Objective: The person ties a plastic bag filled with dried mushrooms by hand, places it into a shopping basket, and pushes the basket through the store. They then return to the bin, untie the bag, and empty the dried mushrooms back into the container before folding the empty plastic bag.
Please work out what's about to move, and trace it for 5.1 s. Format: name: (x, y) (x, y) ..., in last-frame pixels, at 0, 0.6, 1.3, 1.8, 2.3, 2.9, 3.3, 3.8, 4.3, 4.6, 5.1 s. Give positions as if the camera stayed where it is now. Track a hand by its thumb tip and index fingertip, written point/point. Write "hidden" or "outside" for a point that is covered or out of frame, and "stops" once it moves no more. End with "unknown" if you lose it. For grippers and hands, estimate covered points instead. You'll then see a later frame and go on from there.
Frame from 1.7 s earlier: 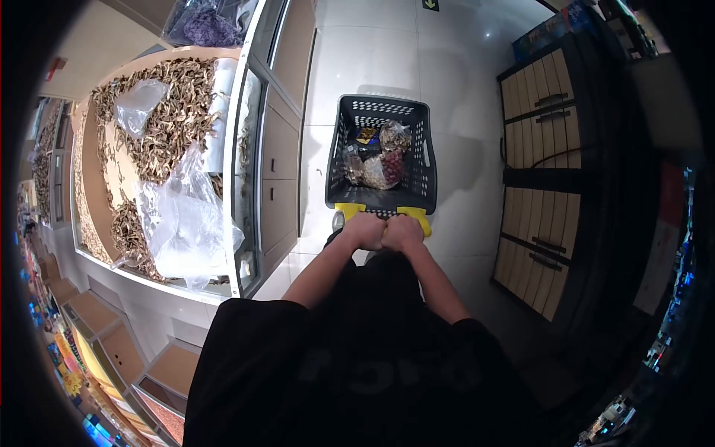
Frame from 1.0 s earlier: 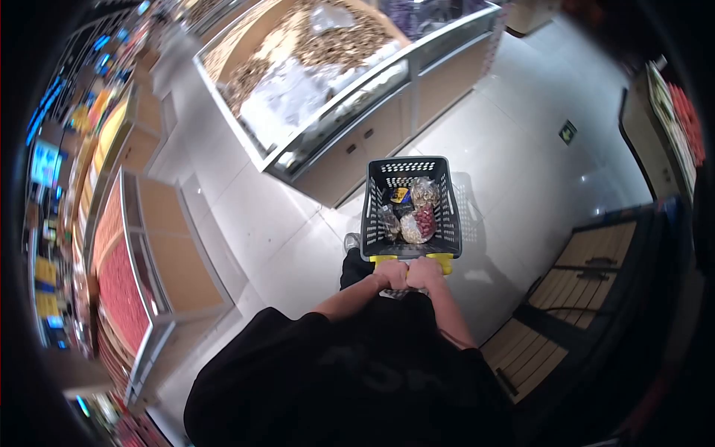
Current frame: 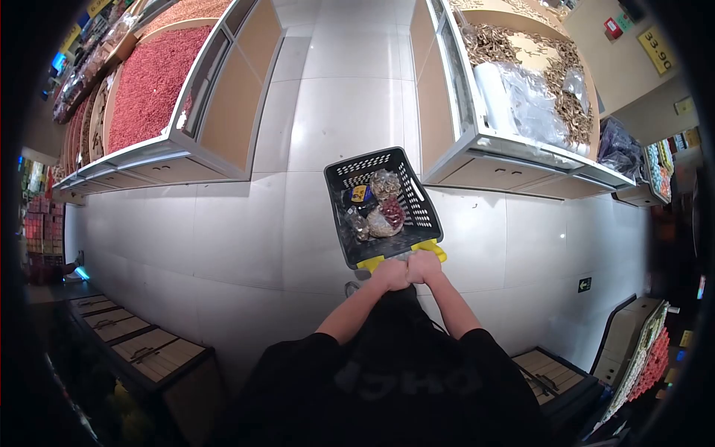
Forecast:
black shopping basket with yellow handle: (382, 209) (380, 132) (386, 86) (390, 63) (391, 52) (402, 47) (398, 49) (388, 37) (395, 26) stops
clear plastic bag for dried mushrooms: (385, 186) (385, 186) (385, 186) (385, 186) (385, 186) (393, 80) (391, 55) (404, 6) outside (465, 9) (499, 34)
left hand: (409, 279)/(403, 274) (379, 159)/(377, 158) (380, 88)/(380, 90) (387, 58)/(386, 60) (386, 60)/(384, 63) (393, 75)/(391, 76) (386, 53)/(380, 56) (392, 0)/(386, 0) outside outside (492, 34)/(482, 31)
right hand: (412, 271)/(416, 268) (386, 152)/(390, 155) (388, 87)/(391, 91) (394, 55)/(396, 59) (390, 60)/(397, 61) (389, 53)/(399, 54) (388, 52)/(396, 54) (387, 25)/(391, 26) (421, 46)/(422, 50) (473, 44)/(475, 48) (496, 33)/(502, 36)

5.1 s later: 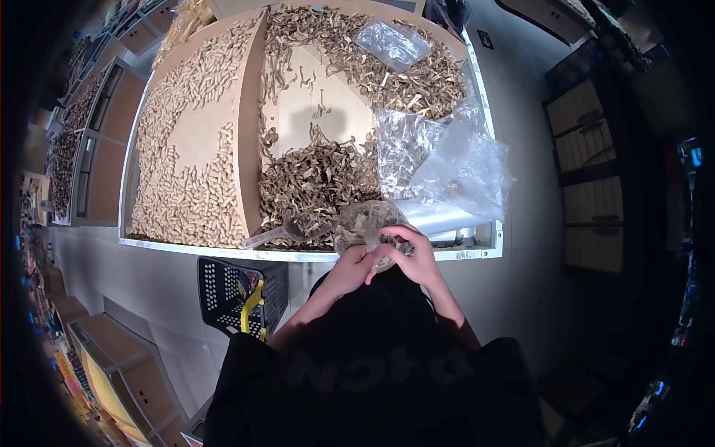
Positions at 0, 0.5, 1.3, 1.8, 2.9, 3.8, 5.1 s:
left hand: (380, 250)/(376, 268) (362, 261)/(364, 247) (373, 236)/(365, 228) (369, 239)/(365, 230) (368, 234)/(365, 227) (370, 242)/(367, 232) (370, 231)/(365, 226)
right hand: (386, 246)/(386, 230) (370, 232)/(367, 219) (377, 234)/(376, 224) (374, 237)/(376, 222) (376, 234)/(379, 224) (375, 239)/(375, 231) (377, 233)/(377, 229)

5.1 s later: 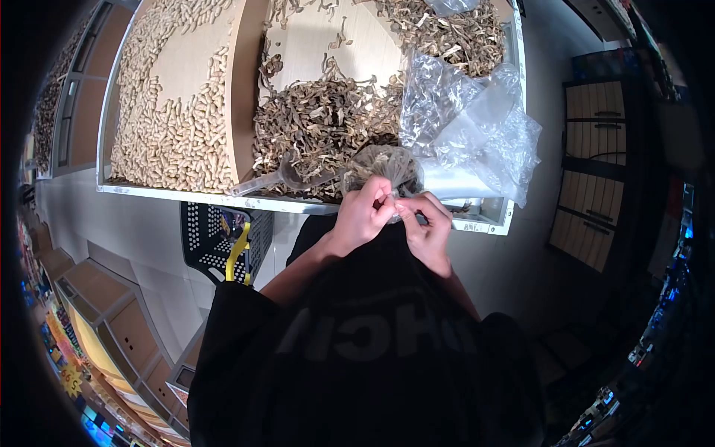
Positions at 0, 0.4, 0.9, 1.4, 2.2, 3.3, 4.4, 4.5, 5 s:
left hand: (391, 199)/(386, 192) (385, 193)/(385, 187) (385, 202)/(386, 193) (377, 198)/(378, 195) (382, 192)/(378, 186) (364, 187)/(366, 182) (366, 193)/(357, 191) stops
right hand: (400, 204)/(401, 199) (397, 198)/(394, 183) (390, 203)/(394, 196) (388, 201)/(391, 196) (390, 194)/(392, 189) (384, 201)/(380, 192) (372, 197)/(381, 188) (374, 199)/(384, 190) (377, 202)/(385, 191)

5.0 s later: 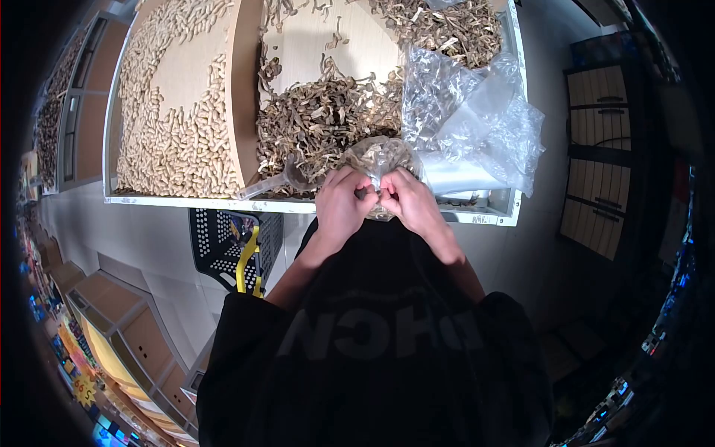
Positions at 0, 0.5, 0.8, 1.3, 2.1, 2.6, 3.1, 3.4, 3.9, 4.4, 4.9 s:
right hand: (382, 198)/(390, 187) (380, 192)/(385, 186) (379, 196)/(387, 187) (382, 193)/(390, 186) (384, 197)/(389, 192) (391, 202)/(389, 199) (382, 199)/(388, 193) (383, 199)/(385, 194) (387, 210)/(384, 207) (386, 211)/(379, 175) (399, 180)/(388, 187)

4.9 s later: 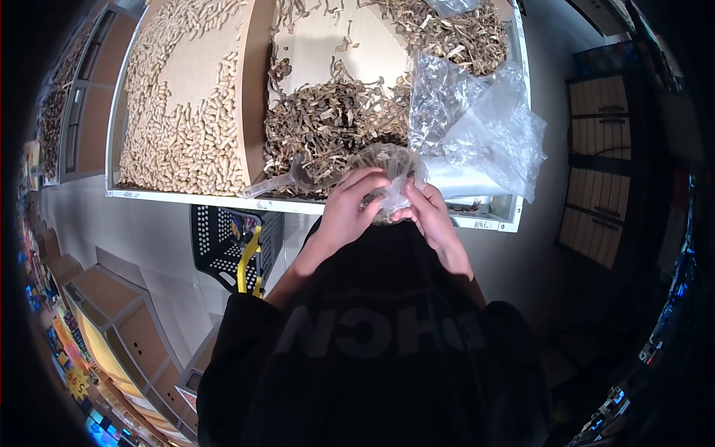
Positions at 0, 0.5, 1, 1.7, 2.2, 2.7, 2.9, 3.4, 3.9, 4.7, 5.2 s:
clear plastic bag for dried mushrooms: (387, 177) (381, 184) (361, 189) (370, 178) (360, 154) (310, 85) (300, 65) (296, 25) outside outside outside
left hand: (377, 199)/(383, 182) (373, 185)/(370, 173) (359, 186)/(352, 179) (308, 190)/(315, 204) (289, 188)/(300, 213) (209, 83)/(240, 78) (203, 50)/(227, 53) outside outside unknown
right hand: (407, 182)/(395, 188) (391, 207)/(392, 167) (372, 192)/(363, 173) (445, 123)/(409, 125) (406, 98)/(375, 104) (352, 57)/(322, 55) (355, 50)/(315, 51) (355, 37)/(314, 46) (333, 36)/(303, 63) outside (478, 33)/(472, 31)

